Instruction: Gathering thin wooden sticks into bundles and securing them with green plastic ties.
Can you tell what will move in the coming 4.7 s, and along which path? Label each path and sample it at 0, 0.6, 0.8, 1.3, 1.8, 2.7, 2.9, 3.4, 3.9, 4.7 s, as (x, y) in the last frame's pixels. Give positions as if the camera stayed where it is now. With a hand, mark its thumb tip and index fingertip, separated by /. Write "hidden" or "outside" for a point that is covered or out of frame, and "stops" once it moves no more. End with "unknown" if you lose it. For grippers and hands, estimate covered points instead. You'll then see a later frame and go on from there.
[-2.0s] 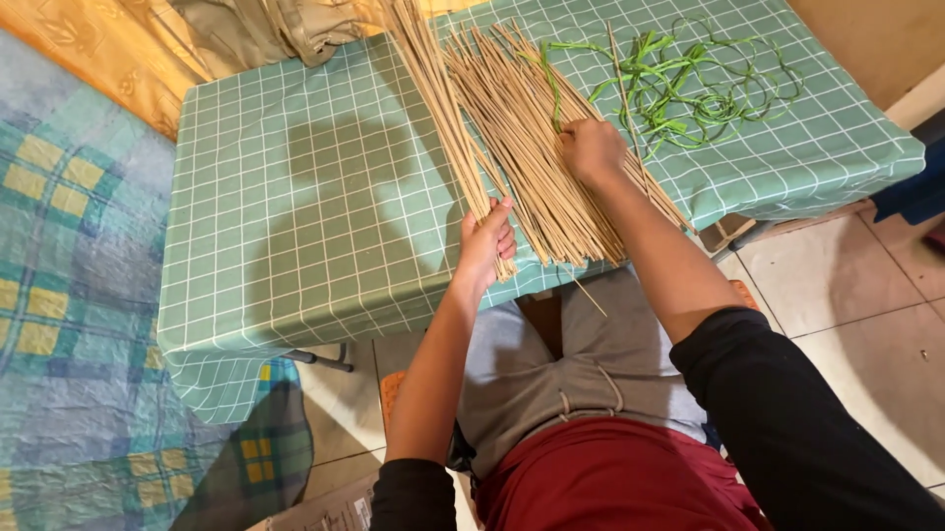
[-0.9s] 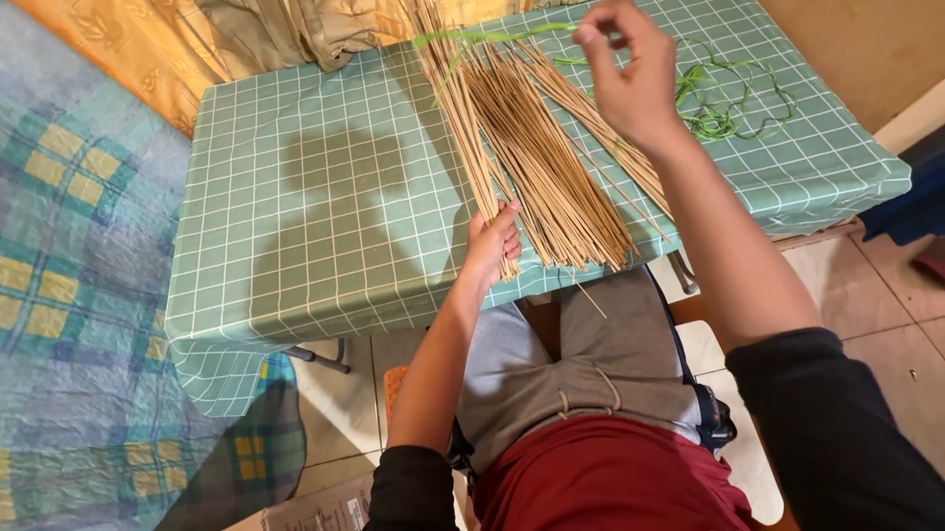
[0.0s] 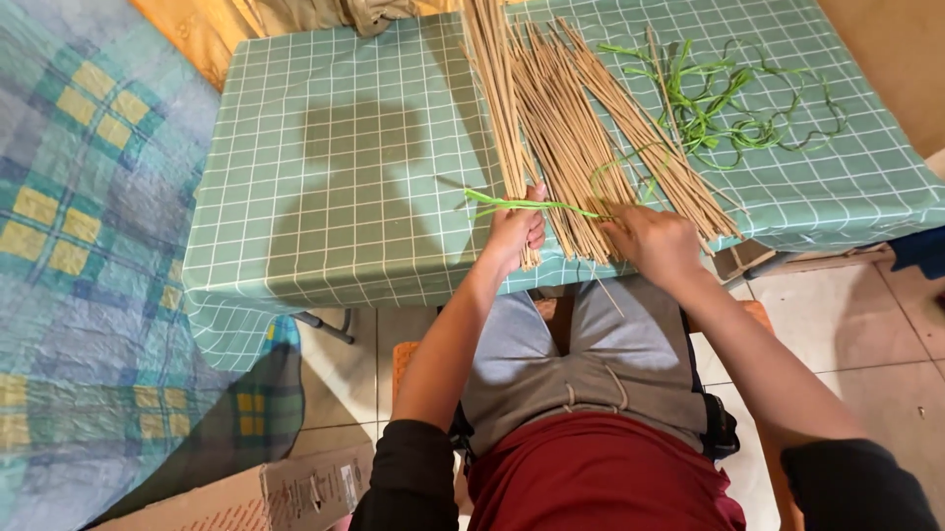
thick bundle of wooden sticks: (503, 118) (516, 112) (514, 114) (515, 117) (512, 115) (597, 113) (600, 113) (547, 114) (552, 213) (522, 197)
green plastic tie: (561, 207) (547, 176) (541, 170) (534, 168) (594, 128) (603, 157) stops
left hand: (544, 185)/(536, 212) (540, 181)/(533, 216) (538, 181)/(528, 227) (539, 186)/(532, 226) (539, 187)/(536, 208) (597, 247)/(580, 243) (607, 252)/(594, 243) (581, 211)/(575, 182) (553, 194)/(575, 179) (526, 179)/(545, 182)
right hand: (601, 223)/(609, 212) (561, 203)/(578, 168) (570, 186)/(573, 148) (557, 160)/(563, 160) (632, 171)/(635, 170) (556, 134)/(579, 115) (577, 122)/(582, 112) (560, 144)/(561, 127) (568, 224)/(563, 191) (626, 208)/(637, 187)

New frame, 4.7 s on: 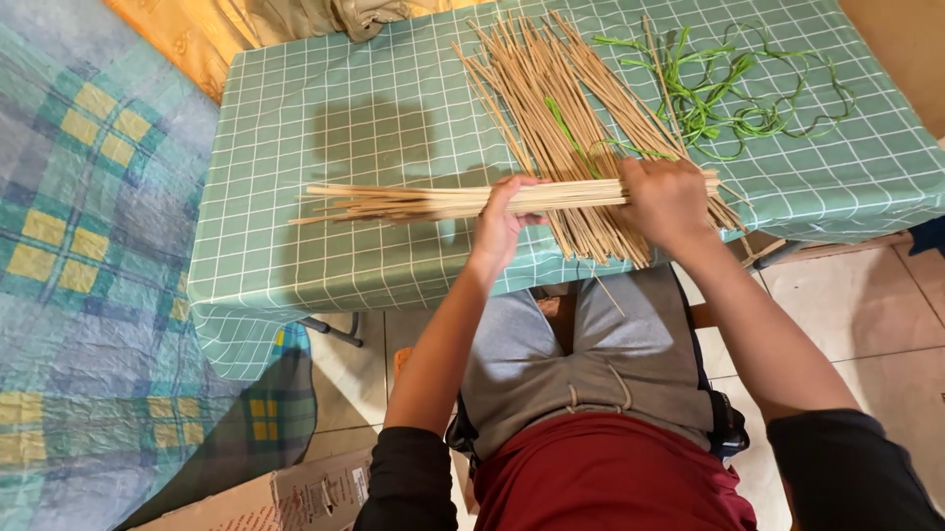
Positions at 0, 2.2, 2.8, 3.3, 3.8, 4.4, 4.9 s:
thick bundle of wooden sticks: (514, 198) (454, 199) (453, 205) (454, 210) (466, 212) (474, 206) (531, 175)
green plastic tie: (585, 156) (585, 156) (585, 156) (585, 156) (584, 143) (612, 77) (638, 140)
left hand: (516, 180)/(536, 181) (523, 185)/(532, 182) (523, 189)/(537, 187) (517, 191)/(533, 188) (506, 195)/(523, 192) (515, 193)/(529, 190) (586, 157)/(612, 157)

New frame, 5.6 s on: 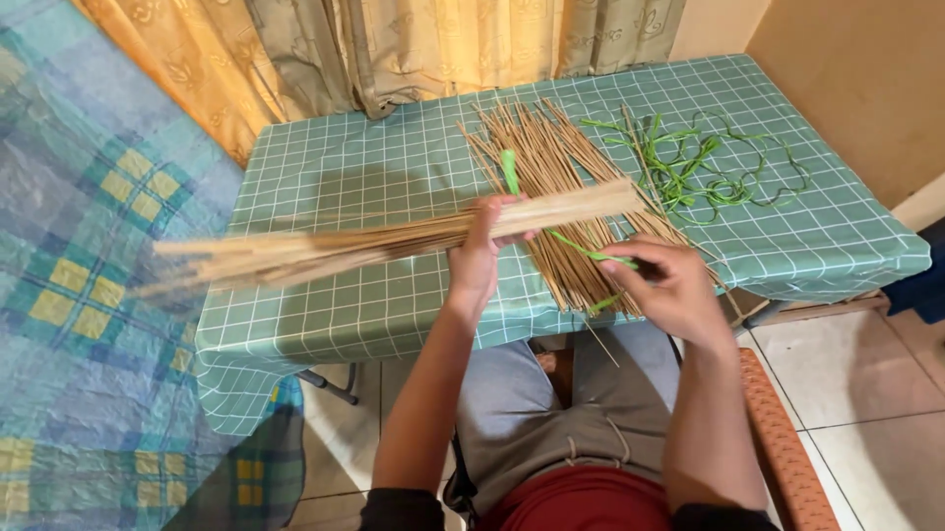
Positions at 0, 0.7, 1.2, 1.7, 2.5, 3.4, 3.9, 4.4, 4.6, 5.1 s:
thick bundle of wooden sticks: (421, 236) (448, 235) (452, 243) (447, 271) (438, 264) (481, 263) (452, 257) (443, 268) (474, 262) (476, 264)
green plastic tie: (569, 242) (563, 280) (573, 275) (559, 252) (540, 266) (543, 267) (550, 283) (550, 269) (563, 295) (566, 310)
left hand: (494, 207)/(514, 205) (523, 250)/(537, 256) (532, 252)/(548, 256) (527, 243)/(539, 245) (516, 253)/(524, 257) (505, 250)/(521, 253) (525, 260)/(530, 262) (527, 260)/(534, 264) (529, 270)/(542, 274) (538, 282)/(547, 289)
right hand: (605, 267)/(594, 256) (578, 265)/(583, 261) (591, 258)/(591, 255) (551, 276)/(548, 275) (545, 266)/(546, 265) (588, 261)/(577, 243) (557, 259)/(562, 259) (565, 261)/(572, 261) (590, 238)/(572, 222) (602, 260)/(587, 262)

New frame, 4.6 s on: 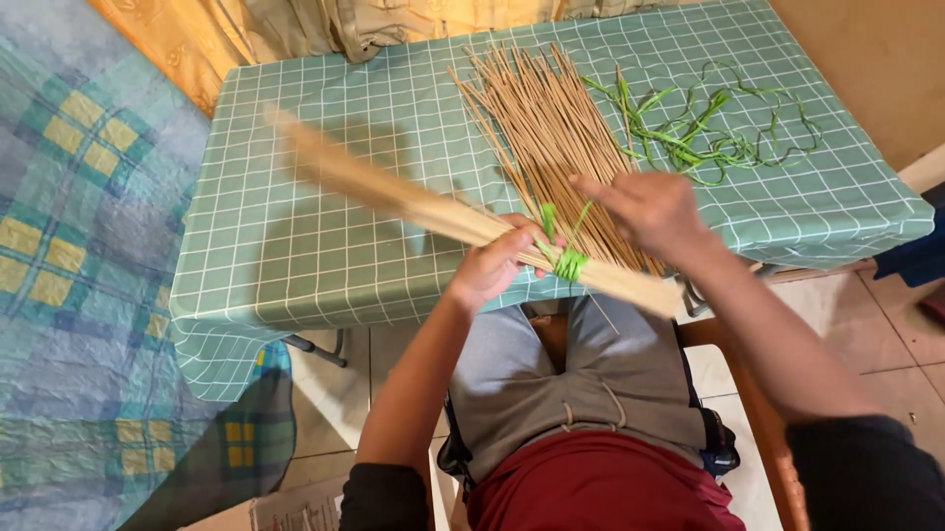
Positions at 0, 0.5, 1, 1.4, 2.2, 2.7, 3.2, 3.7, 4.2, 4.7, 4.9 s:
thick bundle of wooden sticks: (472, 226) (475, 228) (417, 223) (442, 230) (419, 260) (424, 260) (420, 253) (428, 256) (412, 260) (390, 252) (390, 254)
green plastic tie: (569, 263) (571, 278) (543, 224) (551, 232) (520, 246) (536, 259) (542, 264) (545, 258) (522, 241) (493, 226) (499, 231)
left hand: (532, 235)/(546, 239) (542, 248)/(551, 255) (504, 224)/(510, 222) (542, 228)/(534, 214) (514, 244)/(503, 237) (538, 252)/(526, 248) (550, 253)/(540, 255) (569, 269)/(560, 273) (544, 248)/(539, 245) (511, 227)/(508, 230) (518, 233)/(519, 232)
right hand: (598, 200)/(580, 183) (609, 225)/(593, 227) (558, 231)/(561, 232) (554, 236)/(561, 230) (532, 250)/(529, 248) (545, 265)/(542, 246) (545, 277)/(550, 257) (562, 273)/(561, 254) (540, 249)/(535, 232) (523, 229)/(508, 212) (523, 235)/(514, 223)

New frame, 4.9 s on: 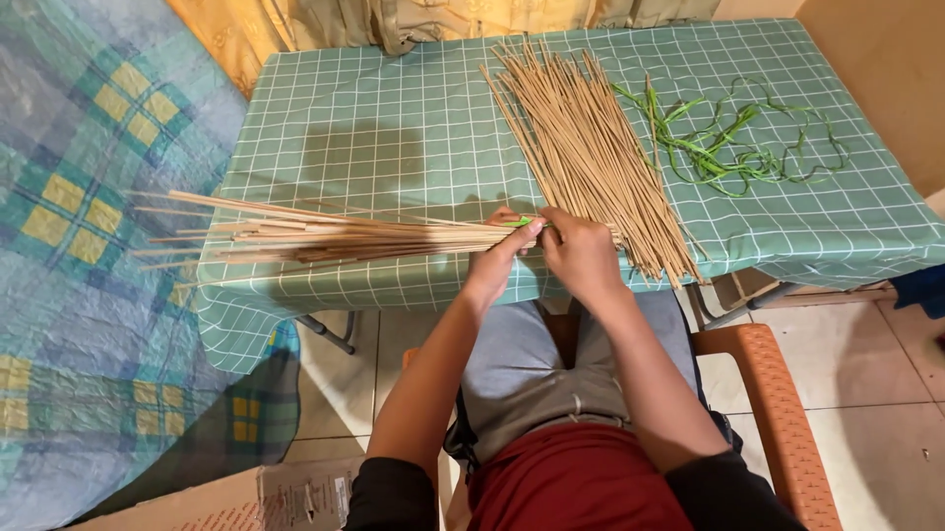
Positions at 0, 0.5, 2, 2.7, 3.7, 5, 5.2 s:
thick bundle of wooden sticks: (416, 237) (418, 239) (415, 210) (555, 145) (555, 156) (554, 163) (554, 163)
green plastic tie: (524, 223) (548, 236) (546, 244) (589, 222) (556, 192) (572, 205) (572, 205)
small bunch of thin wooden sticks: hidden hidden hidden hidden hidden (493, 227) (460, 231)
left hand: (543, 226)/(543, 226) (545, 236)/(547, 233) (510, 215)/(504, 221) (508, 212)/(516, 201) (500, 213)/(503, 212) (515, 210)/(529, 208) (500, 207)/(532, 222)
right hand: (548, 228)/(540, 216) (557, 248)/(557, 244) (544, 260)/(542, 231) (567, 235)/(572, 179) (555, 225)/(556, 194) (615, 244)/(610, 245) (593, 254)/(588, 252)

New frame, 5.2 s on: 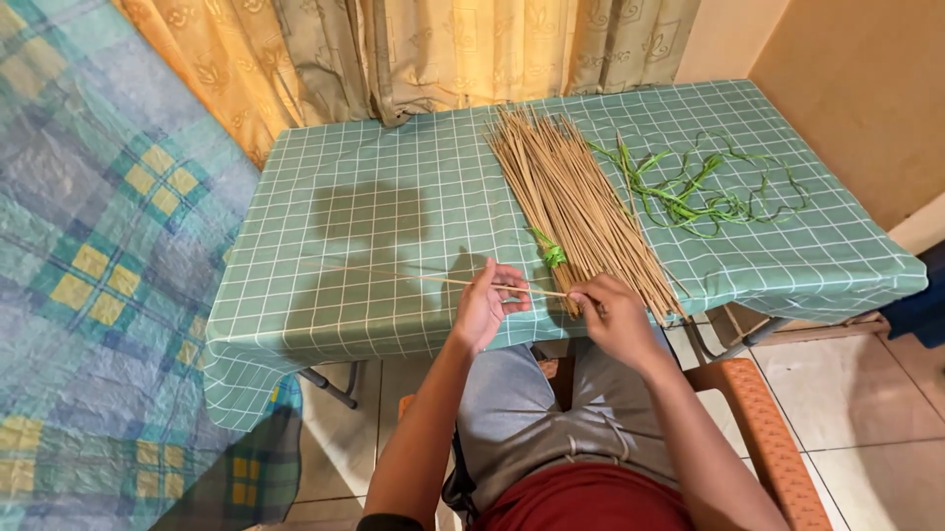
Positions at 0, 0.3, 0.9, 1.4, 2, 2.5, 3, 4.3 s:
small bunch of thin wooden sticks: (450, 280) (433, 279) (432, 280) (432, 280) (433, 277) (439, 280) (434, 282) (424, 277)
left hand: (486, 257)/(516, 270) (475, 256)/(504, 270) (474, 257)/(509, 272) (471, 258)/(506, 271) (486, 254)/(519, 250) (457, 251)/(493, 266) (471, 252)/(503, 269) (475, 254)/(507, 271)
right hand: (574, 296)/(570, 294) (611, 254)/(617, 251) (625, 249)/(629, 247) (624, 258)/(631, 257) (590, 273)/(580, 252) (579, 260)/(581, 256) (578, 276)/(570, 252) (627, 271)/(630, 267)

